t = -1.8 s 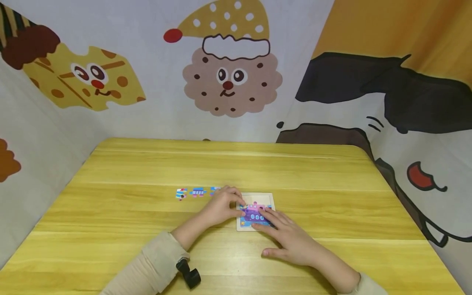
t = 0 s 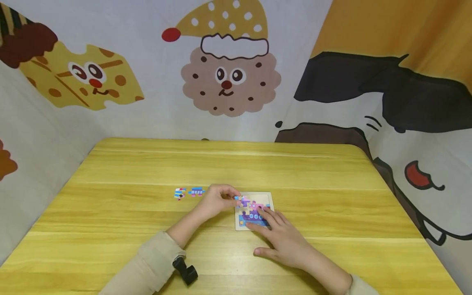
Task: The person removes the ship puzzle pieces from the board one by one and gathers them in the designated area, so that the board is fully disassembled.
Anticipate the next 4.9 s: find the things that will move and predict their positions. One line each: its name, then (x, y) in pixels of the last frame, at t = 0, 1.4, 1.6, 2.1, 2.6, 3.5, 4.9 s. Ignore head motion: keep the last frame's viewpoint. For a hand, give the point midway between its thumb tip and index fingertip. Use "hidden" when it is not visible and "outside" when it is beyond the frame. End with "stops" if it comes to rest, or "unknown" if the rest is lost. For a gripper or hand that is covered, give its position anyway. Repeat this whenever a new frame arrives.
purple and blue ship puzzle piece: (242, 202) (204, 207) (198, 207) (187, 208) (180, 208) (179, 208) (178, 210)
left hand: (242, 201) (202, 204) (197, 205) (186, 206) (179, 205) (177, 207) (186, 205)

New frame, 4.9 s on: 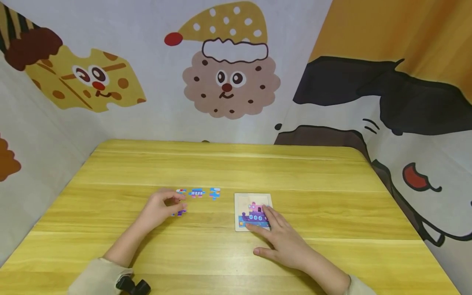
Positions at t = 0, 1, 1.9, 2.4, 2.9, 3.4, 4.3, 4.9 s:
pink ship cabin puzzle piece: (254, 210) (254, 210) (254, 210) (255, 210) (255, 209) (254, 209) (252, 204) (236, 205)
left hand: (187, 205) (231, 203) (254, 206) (256, 209) (257, 209) (256, 209) (253, 201) (237, 202)

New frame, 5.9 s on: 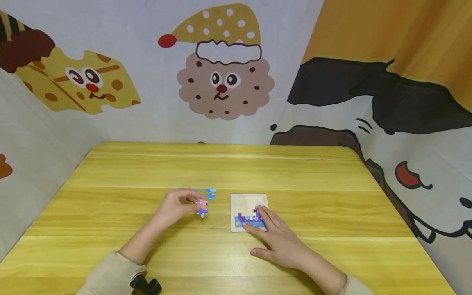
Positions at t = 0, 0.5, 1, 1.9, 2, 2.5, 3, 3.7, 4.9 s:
pink ship cabin puzzle piece: (202, 207) (194, 209) stops
left hand: (203, 204) (196, 205) (194, 207) (193, 209) (193, 209) (195, 208) (197, 207) (208, 204) (257, 208)

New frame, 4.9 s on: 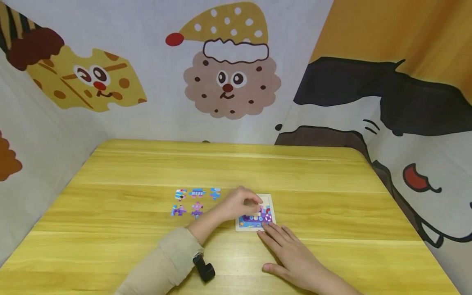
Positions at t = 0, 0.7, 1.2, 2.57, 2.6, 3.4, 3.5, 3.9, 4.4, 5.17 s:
pink, red and blue puzzle piece: (265, 210) (266, 210) (265, 209) (262, 201) (262, 201) (243, 202) (238, 203) (225, 204) (220, 208) (216, 209)
left hand: (262, 208) (266, 213) (266, 212) (262, 199) (262, 199) (242, 202) (238, 202) (225, 204) (220, 208) (216, 209)

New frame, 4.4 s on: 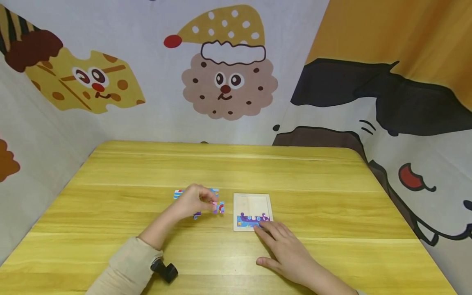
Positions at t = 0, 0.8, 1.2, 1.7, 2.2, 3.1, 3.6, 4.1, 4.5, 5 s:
left hand: (218, 208) (214, 209) (214, 211) (216, 209) (232, 211) (244, 221) (244, 221) (245, 221) (244, 217) (240, 214)

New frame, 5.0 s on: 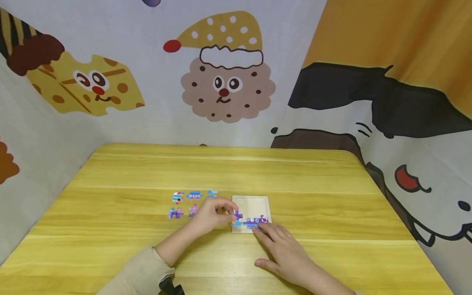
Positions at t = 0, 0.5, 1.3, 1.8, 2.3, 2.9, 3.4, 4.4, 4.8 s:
blue water and purple bow puzzle piece: (237, 219) (217, 222) (193, 227) (179, 231) (168, 232) stops
left hand: (238, 215) (219, 219) (193, 224) (180, 227) (169, 228) (172, 231) (172, 229) (201, 222) (216, 224)

